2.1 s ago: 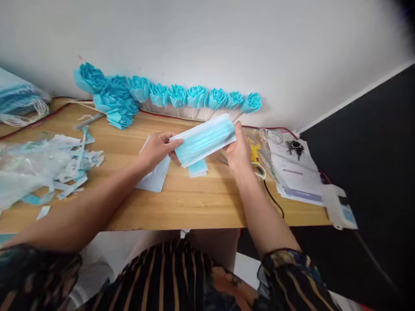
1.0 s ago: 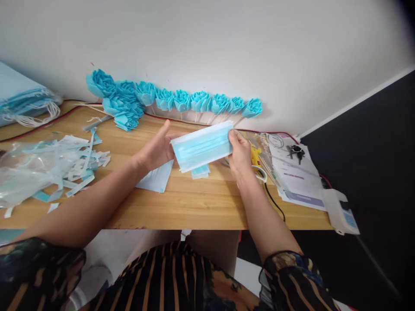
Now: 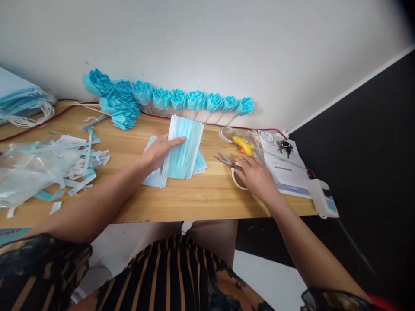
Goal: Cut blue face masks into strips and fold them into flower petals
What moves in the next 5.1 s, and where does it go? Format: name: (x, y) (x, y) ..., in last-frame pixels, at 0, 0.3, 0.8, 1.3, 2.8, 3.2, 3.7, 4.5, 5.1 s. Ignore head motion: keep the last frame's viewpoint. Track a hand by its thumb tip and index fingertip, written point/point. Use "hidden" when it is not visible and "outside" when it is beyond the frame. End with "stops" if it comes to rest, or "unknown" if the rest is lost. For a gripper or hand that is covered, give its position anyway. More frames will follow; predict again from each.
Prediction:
blue and white face mask: (184, 147) (184, 147) (185, 169) (180, 158) (183, 147) (178, 137) (176, 144) stops
white-handled scissors: (234, 168) (234, 168) (234, 168) (234, 168) (237, 167) (224, 142) (216, 152) (213, 154) (212, 154)
left hand: (188, 138)/(187, 140) (186, 138)/(187, 138) (196, 158)/(197, 161) (188, 136)/(198, 159) (192, 144)/(186, 144) (189, 131)/(182, 136) (185, 139)/(178, 146) (189, 145)/(180, 150) (188, 146)/(180, 151)
right hand: (236, 170)/(234, 162) (239, 173)/(237, 165) (212, 149)/(198, 136) (203, 143)/(207, 151) (238, 171)/(237, 157) (220, 148)/(211, 137) (215, 156)/(204, 150) (212, 160)/(201, 151) (210, 161)/(202, 152)

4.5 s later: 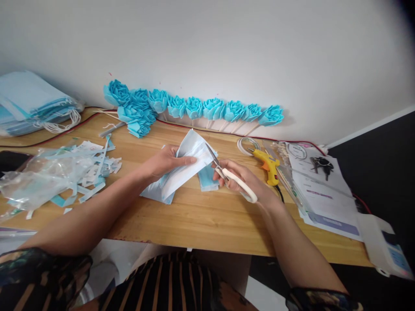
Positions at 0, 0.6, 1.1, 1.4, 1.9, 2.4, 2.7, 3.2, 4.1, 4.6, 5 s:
white-handled scissors: (227, 175) (225, 174) (226, 174) (226, 174) (225, 174) (225, 175) (224, 176) (223, 176) (222, 176) (222, 176) (218, 177)
left hand: (200, 161)/(190, 165) (198, 161)/(190, 165) (198, 161)/(191, 164) (198, 161)/(191, 164) (198, 161)/(189, 164) (196, 155)/(193, 160) (197, 158)/(192, 164) (200, 162)/(195, 165) (198, 162)/(193, 166) (197, 157)/(195, 159) (195, 154)/(192, 158)
right hand: (225, 184)/(213, 168) (223, 184)/(214, 169) (221, 180)/(215, 170) (221, 178)/(214, 169) (219, 178)/(213, 168) (218, 181)/(213, 171) (218, 184)/(213, 171) (216, 182)/(213, 170) (217, 183)/(213, 170) (218, 182)/(212, 170) (216, 179)/(208, 167)

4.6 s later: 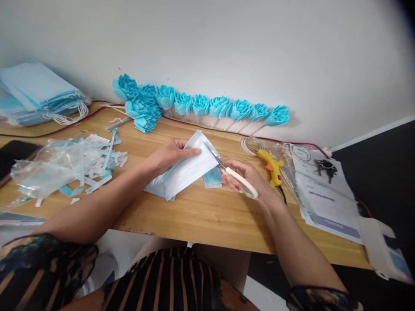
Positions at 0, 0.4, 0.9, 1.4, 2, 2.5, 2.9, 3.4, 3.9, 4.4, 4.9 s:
blue and white face mask: (189, 164) (188, 164) (187, 162) (189, 165) (189, 165) (189, 166) (186, 166) (185, 166) (185, 167) (185, 166) (187, 175)
white-handled scissors: (230, 172) (228, 170) (224, 164) (225, 167) (225, 168) (224, 168) (224, 168) (223, 168) stops
left hand: (203, 153)/(200, 156) (202, 150)/(198, 155) (201, 148)/(197, 153) (202, 152)/(199, 158) (200, 148)/(197, 157) (201, 149)/(197, 157) (197, 140)/(191, 149) (196, 142)/(187, 151) (200, 149)/(198, 152) (199, 148)/(198, 151) (204, 158)/(201, 161)
right hand: (223, 179)/(217, 168) (222, 175)/(214, 164) (214, 174)/(213, 163) (215, 174)/(213, 166) (214, 175)/(212, 170) (214, 176)/(209, 168) (214, 176)/(210, 169) (213, 175)/(211, 172) (216, 176)/(210, 167) (219, 177)/(211, 171) (216, 177)/(210, 171)

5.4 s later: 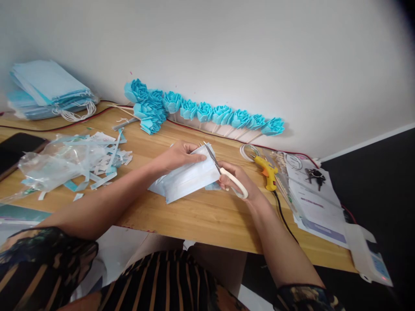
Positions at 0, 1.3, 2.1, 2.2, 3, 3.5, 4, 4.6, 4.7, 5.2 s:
blue and white face mask: (191, 175) (190, 178) (189, 178) (189, 178) (201, 135) (196, 138) (183, 132) (179, 118) (179, 119) (186, 117)
white-handled scissors: (224, 172) (223, 172) (223, 172) (223, 172) (234, 161) (228, 164) (221, 168) stops
left hand: (208, 159)/(206, 162) (208, 154)/(200, 162) (207, 154)/(200, 163) (208, 154)/(201, 163) (183, 118)/(191, 115) (192, 128)/(198, 125) (195, 134)/(194, 131) (202, 139)/(197, 129) (202, 140)/(196, 132) (204, 142)/(196, 144)
right hand: (217, 177)/(210, 171) (217, 178)/(211, 172) (216, 177)/(207, 170) (215, 177)/(208, 171) (235, 153)/(226, 157) (226, 157)/(218, 157) (214, 166)/(210, 161) (216, 166)/(210, 160) (215, 168)/(208, 161) (213, 170)/(206, 164)

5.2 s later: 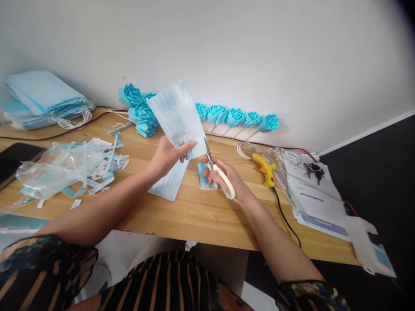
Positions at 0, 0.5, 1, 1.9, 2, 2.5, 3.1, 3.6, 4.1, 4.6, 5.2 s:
blue and white face mask: (178, 119) (157, 108) (152, 110) (165, 113) (169, 114) (189, 110) (185, 117) stops
left hand: (198, 143)/(190, 145) (184, 129)/(176, 132) (180, 125)/(171, 126) (190, 133)/(182, 135) (194, 135)/(185, 139) (208, 137)/(198, 138) (203, 140)/(194, 141) stops
right hand: (207, 170)/(202, 164) (210, 171)/(205, 164) (204, 178)/(207, 174) (206, 174)/(200, 172) (205, 175)/(201, 170) (214, 170)/(208, 162) (216, 171)/(205, 163) (214, 169)/(205, 163) (215, 168)/(205, 162) (212, 168)/(206, 161) (210, 169)/(205, 162)

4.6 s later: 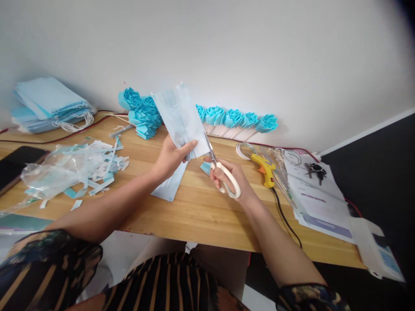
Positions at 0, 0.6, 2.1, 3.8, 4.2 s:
blue and white face mask: (182, 121) (182, 121) (188, 126) hidden (190, 129)
right hand: (209, 168)/(203, 162) (207, 169)/(203, 162) (212, 168)/(204, 166) (211, 166)/(213, 174) (210, 165)/(212, 173)

